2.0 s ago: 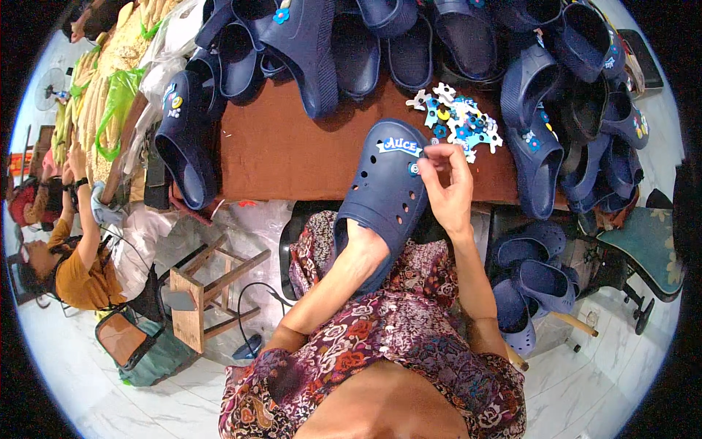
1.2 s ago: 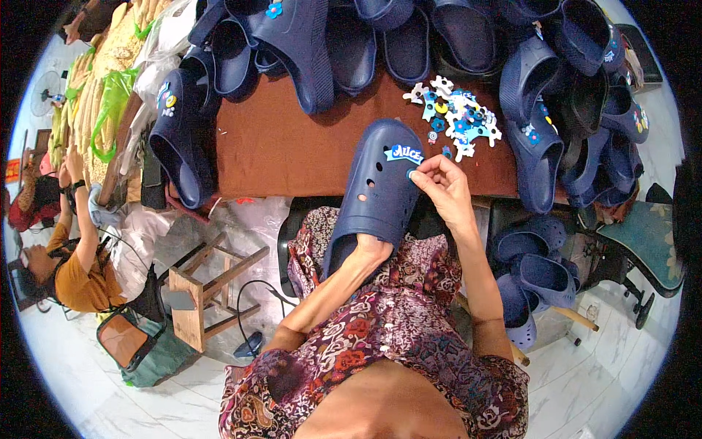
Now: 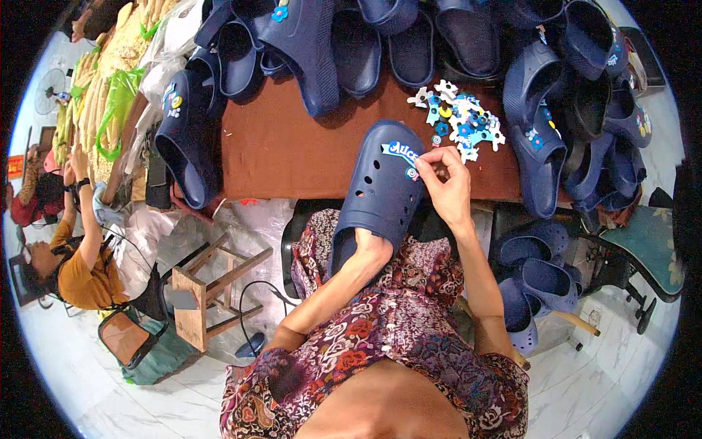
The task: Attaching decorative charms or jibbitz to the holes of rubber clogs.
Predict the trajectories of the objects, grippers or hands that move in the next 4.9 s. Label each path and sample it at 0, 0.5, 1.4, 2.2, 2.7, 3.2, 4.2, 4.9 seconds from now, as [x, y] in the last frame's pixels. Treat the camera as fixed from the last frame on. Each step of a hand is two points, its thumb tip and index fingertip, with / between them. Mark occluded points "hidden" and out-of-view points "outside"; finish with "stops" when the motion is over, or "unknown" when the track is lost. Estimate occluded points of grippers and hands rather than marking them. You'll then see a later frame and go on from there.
blue flower charm: [442, 128] [442, 128] [442, 128] [442, 128] [440, 128] [421, 193] [408, 189] [412, 189]
left hand: [357, 190]/[384, 178] [359, 195]/[378, 182] [362, 191]/[379, 177] [365, 194]/[377, 180] [369, 198]/[379, 183] [370, 198]/[388, 185] [371, 201]/[385, 188] [366, 203]/[379, 186]
right hand: [417, 162]/[421, 162] [467, 157]/[465, 150] [455, 159]/[458, 148] [453, 161]/[453, 150] [444, 136]/[445, 123] [427, 188]/[420, 181] [409, 189]/[418, 182] [459, 140]/[472, 136]

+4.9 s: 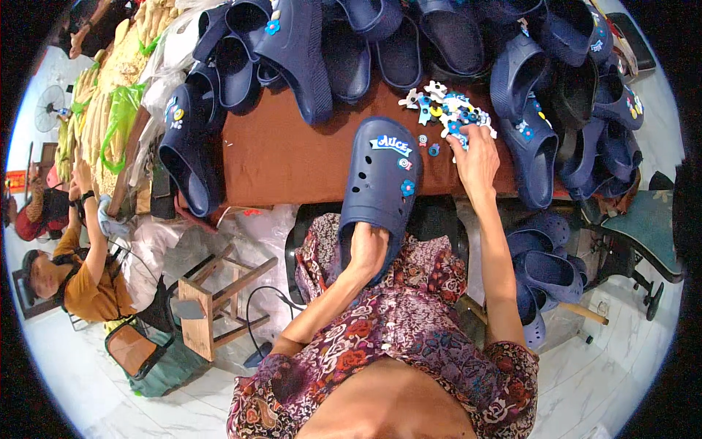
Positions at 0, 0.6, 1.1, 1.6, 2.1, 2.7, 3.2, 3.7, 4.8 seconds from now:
white lettering charm: hidden [459, 139] [421, 188] [421, 190] [429, 189] [409, 199] [403, 201] stops
left hand: [365, 204]/[377, 187] [368, 207]/[377, 190] [370, 206]/[383, 189] [371, 206]/[382, 192] [385, 228]/[387, 196] [392, 225]/[388, 198] [395, 230]/[386, 201] [395, 227]/[384, 199] [390, 223]/[377, 200]
right hand: [452, 138]/[465, 133] [459, 146]/[467, 143] [416, 193]/[417, 178] [409, 192]/[416, 180] [420, 193]/[423, 184] [410, 202]/[413, 195] [405, 203]/[415, 197] [403, 203]/[414, 199] [482, 141]/[482, 128]

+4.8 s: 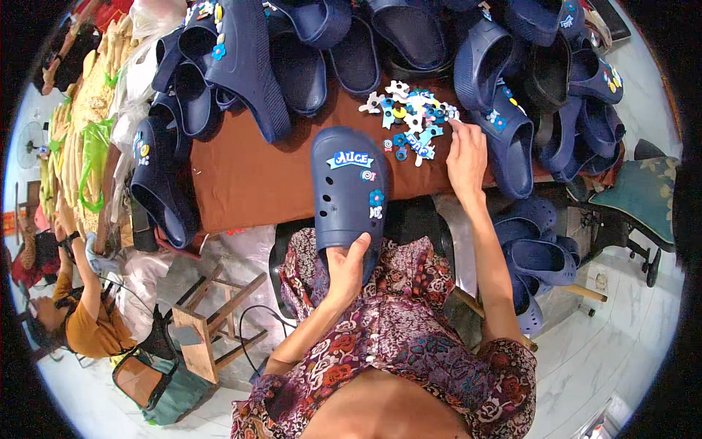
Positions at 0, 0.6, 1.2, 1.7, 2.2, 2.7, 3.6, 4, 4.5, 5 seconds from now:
small white figure charm: [453, 114] [453, 114] [446, 113] [447, 115] [377, 228] stops
left hand: [365, 234]/[350, 211] [367, 235]/[353, 213] [371, 235]/[357, 213] [372, 234]/[357, 212] [371, 234]/[357, 212] [378, 229]/[363, 211] [378, 230]/[366, 217] [375, 228]/[366, 220] [377, 233]/[367, 218] [368, 231]/[357, 216]
right hand: [453, 136]/[452, 123] [453, 124]/[456, 114] [448, 115]/[448, 103] [458, 121]/[456, 115] [390, 224]/[389, 217] [385, 226]/[387, 220] stops

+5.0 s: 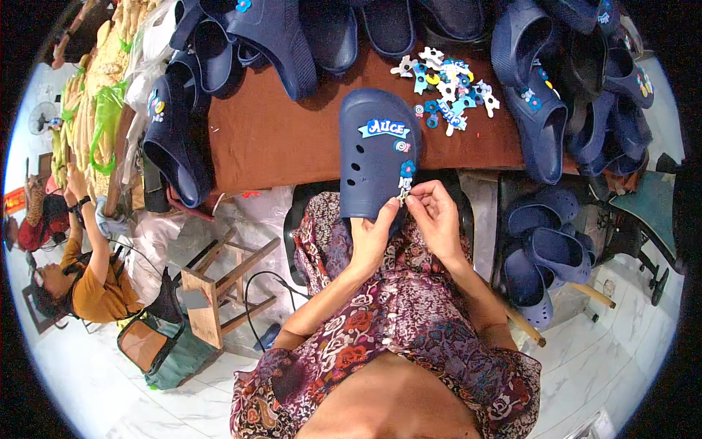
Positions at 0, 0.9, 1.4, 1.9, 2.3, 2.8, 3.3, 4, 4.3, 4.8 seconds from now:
navy rubber clog: [376, 166] [366, 167] [369, 166] [358, 177] [357, 182] [359, 181] [364, 182] stops
Alice banner charm: [385, 128] [380, 128] [388, 127] [401, 132] [408, 137] [416, 143] [410, 144] stops
small round pink-and-blue charm: [403, 146] [394, 147] [399, 149] [405, 157] [409, 163] [415, 172] [409, 168] stops
blue flower charm: [408, 168] [395, 171] [398, 174] [404, 185] [405, 189] stops
white lettering charm: [405, 182] [391, 186] [392, 188] [397, 199] [397, 202] stops
small white figure charm: [403, 196] [389, 201] [386, 201] [390, 212] [390, 215] stops
small pink-and-blue figure charm: hidden [471, 89] [467, 91] [388, 142] [390, 146] [398, 151] [391, 136] stops
left hand: [391, 200]/[381, 183] [340, 185]/[357, 169] [339, 173]/[357, 157] [363, 178]/[371, 159] [371, 180]/[376, 163] [376, 186]/[380, 164] [351, 174]/[366, 164] [354, 180]/[366, 167] stops
right hand: [406, 199]/[410, 192] [474, 92]/[475, 85] [466, 90]/[470, 86] [396, 155]/[395, 146] [397, 156]/[397, 148] [398, 155]/[404, 104] [399, 141]/[405, 131] [475, 87]/[478, 74] [470, 78]/[477, 70] [466, 90]/[468, 82]

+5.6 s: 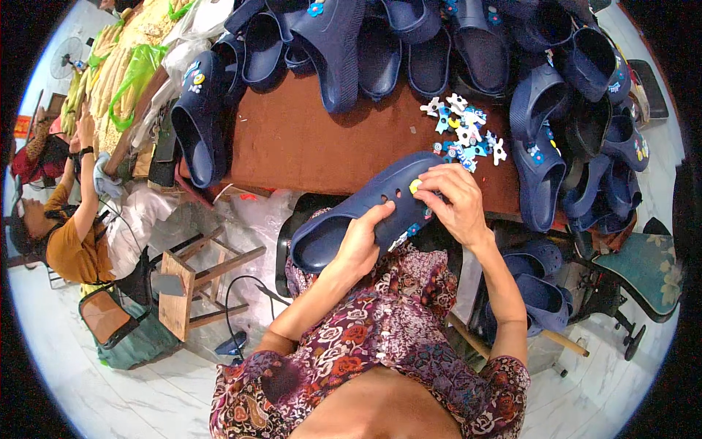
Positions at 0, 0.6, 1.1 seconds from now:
blue flower charm: [414, 229] [417, 228] [430, 212]
white lettering charm: [403, 238] [405, 237] [417, 227]
left hand: [388, 201]/[399, 194] [399, 205]/[406, 194] [404, 203]/[414, 194]

